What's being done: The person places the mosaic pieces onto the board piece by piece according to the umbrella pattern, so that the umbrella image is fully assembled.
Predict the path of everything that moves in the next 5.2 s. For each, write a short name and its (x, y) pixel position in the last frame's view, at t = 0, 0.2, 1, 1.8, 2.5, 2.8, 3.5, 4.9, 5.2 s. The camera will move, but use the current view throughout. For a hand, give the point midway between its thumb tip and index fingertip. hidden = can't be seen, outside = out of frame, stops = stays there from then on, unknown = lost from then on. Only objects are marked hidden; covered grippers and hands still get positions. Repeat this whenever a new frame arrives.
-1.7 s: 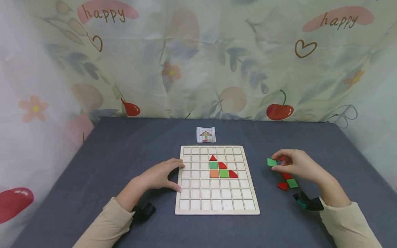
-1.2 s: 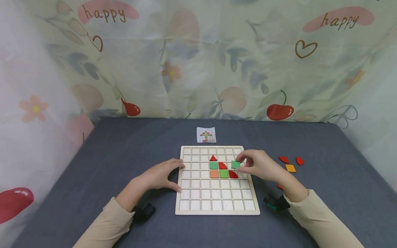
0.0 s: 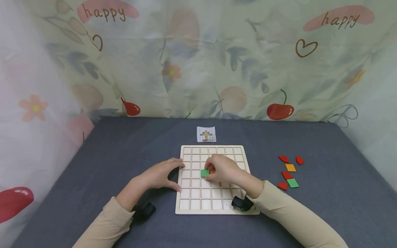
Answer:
red quarter-circle tile: (284, 159) (284, 159) (284, 159) (284, 158) (279, 153) (270, 152) (244, 155) (211, 156) (208, 158)
right hand: (205, 173) (205, 173) (243, 156) (280, 157) (275, 153) (266, 153) (240, 155) (210, 156) (208, 157)

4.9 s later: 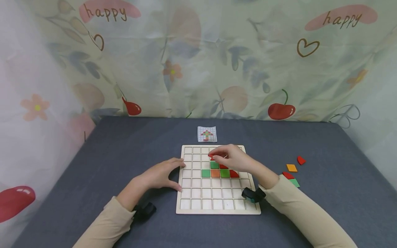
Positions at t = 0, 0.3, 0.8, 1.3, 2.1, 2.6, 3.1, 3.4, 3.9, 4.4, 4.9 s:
red quarter-circle tile: (212, 156) (209, 158) (206, 162) stops
red quarter-circle tile: (301, 161) (301, 161) (301, 161) (301, 161) (301, 161) (301, 161) (301, 161) (301, 161) (300, 157) (282, 148) (250, 154)
right hand: (211, 156) (208, 157) (206, 159) (204, 161) (212, 157) (248, 149) (281, 147) (291, 153) (293, 156) (273, 149) (245, 156)

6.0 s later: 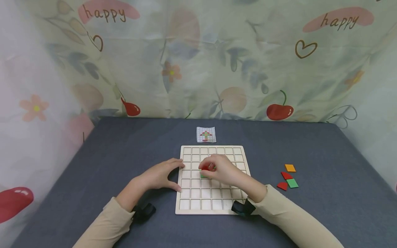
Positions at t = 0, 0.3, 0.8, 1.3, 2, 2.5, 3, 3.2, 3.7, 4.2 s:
red quarter-circle tile: (205, 167) (199, 167) (196, 168) (195, 171) (196, 173) stops
right hand: (200, 169) (193, 169) (191, 169) (191, 169) (195, 172) (200, 167) (235, 160) (249, 159) (285, 172) (292, 181)

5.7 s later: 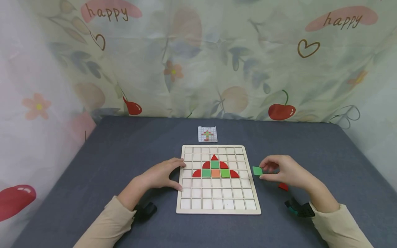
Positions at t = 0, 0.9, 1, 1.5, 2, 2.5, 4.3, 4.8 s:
green square tile: (257, 171) (223, 181) (221, 182) (216, 182) stops
orange square tile: (292, 168) (292, 168) (292, 168) (292, 168) (292, 168) (292, 168) (292, 168) (285, 163)
right hand: (258, 172) (224, 182) (222, 182) (218, 183) (218, 182) (222, 179) (289, 168) (283, 163)

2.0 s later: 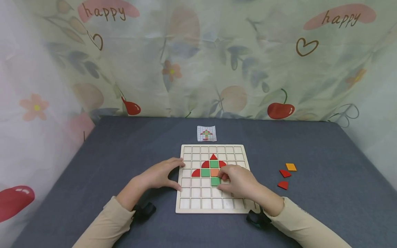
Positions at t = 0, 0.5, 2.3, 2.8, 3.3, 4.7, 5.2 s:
orange square tile: (291, 167) (291, 167) (291, 167) (284, 162) (268, 163) (218, 192) (216, 192)
right hand: (217, 182) (222, 178) (288, 167) (282, 162) (267, 164) (220, 191) (218, 191)

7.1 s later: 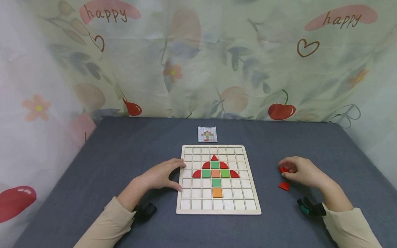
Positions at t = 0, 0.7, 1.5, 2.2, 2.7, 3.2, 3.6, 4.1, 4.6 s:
red quarter-circle tile: (284, 170) (263, 170) (232, 192) (220, 201) stops
right hand: (277, 170) (258, 169) (230, 189) (218, 199) (217, 200) (220, 201) (219, 200) (239, 180) (271, 177)

